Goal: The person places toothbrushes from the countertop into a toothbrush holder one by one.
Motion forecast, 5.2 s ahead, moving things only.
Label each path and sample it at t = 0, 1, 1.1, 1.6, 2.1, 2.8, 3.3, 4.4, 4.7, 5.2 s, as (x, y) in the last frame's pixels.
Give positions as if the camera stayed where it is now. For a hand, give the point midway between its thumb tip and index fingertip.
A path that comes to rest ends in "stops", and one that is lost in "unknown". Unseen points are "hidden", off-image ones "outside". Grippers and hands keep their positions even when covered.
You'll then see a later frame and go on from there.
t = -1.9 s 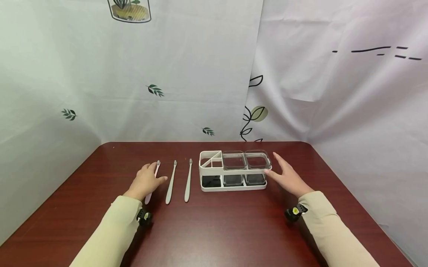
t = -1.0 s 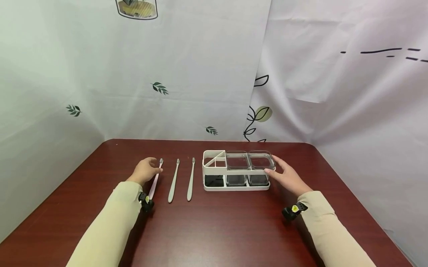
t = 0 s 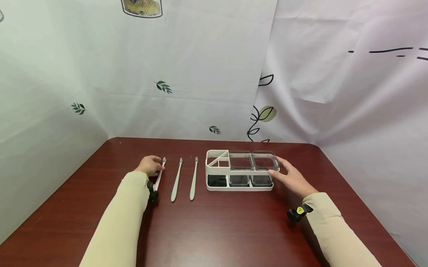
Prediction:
pink toothbrush: (159, 178) (160, 177) (161, 177) (162, 175) (166, 169) (179, 151) (188, 144) (210, 135) (216, 138) (222, 146)
left hand: (157, 166) (158, 167) (158, 167) (158, 162) (163, 153) (172, 134) (179, 126) (199, 119) (207, 123) (215, 132)

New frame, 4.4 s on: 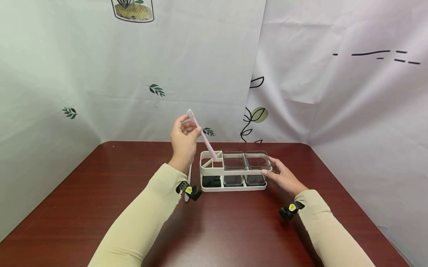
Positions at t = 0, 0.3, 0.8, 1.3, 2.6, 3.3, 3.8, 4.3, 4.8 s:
pink toothbrush: (203, 136) (209, 139) (215, 146) (216, 153) (221, 159) stops
left hand: (192, 121) (200, 124) (208, 133) (213, 140) (219, 149) (219, 149) (218, 145) (203, 139) (187, 137)

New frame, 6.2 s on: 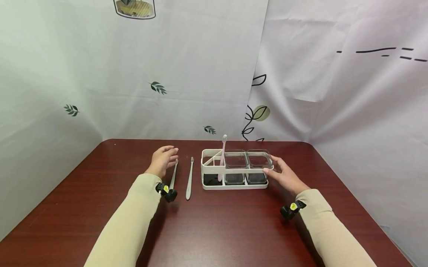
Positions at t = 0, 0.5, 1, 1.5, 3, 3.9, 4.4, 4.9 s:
pale gray-green toothbrush: (173, 179) (173, 179) (173, 179) (173, 178) (173, 178) (174, 174) (175, 170) (175, 163)
left hand: (170, 148) (170, 153) (172, 160) (172, 164) (171, 166) (172, 160) (171, 154) (168, 148)

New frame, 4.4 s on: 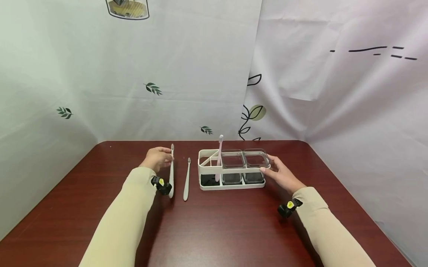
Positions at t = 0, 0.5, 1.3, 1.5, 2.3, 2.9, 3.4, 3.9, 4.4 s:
pale gray-green toothbrush: (172, 171) (172, 165) (183, 155) (187, 153) (199, 142) (204, 138) (209, 146) (210, 152) (212, 158)
left hand: (167, 156) (164, 149) (172, 136) (175, 133) (185, 124) (193, 124) (202, 132) (206, 138) (207, 144)

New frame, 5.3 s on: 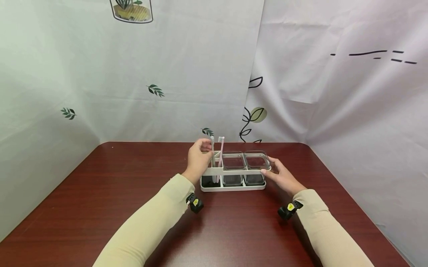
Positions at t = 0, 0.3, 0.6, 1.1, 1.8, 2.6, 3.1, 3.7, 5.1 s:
left hand: (209, 147) (209, 147) (209, 147) (199, 140) (188, 142) (184, 154) (184, 160) (185, 165) (186, 168)

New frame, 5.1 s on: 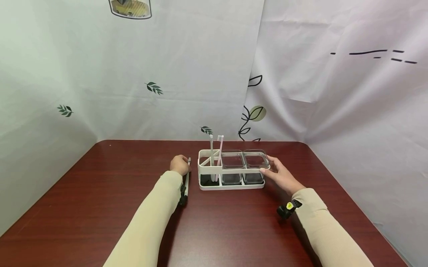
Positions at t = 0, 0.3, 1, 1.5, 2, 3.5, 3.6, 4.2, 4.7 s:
pale gray-green toothbrush: (187, 179) (187, 178) (185, 176) (185, 172) (185, 164) (195, 141) (196, 140) (202, 138) (210, 145)
left hand: (184, 166) (184, 166) (182, 163) (180, 158) (179, 148) (184, 122) (185, 121) (191, 122) (201, 130)

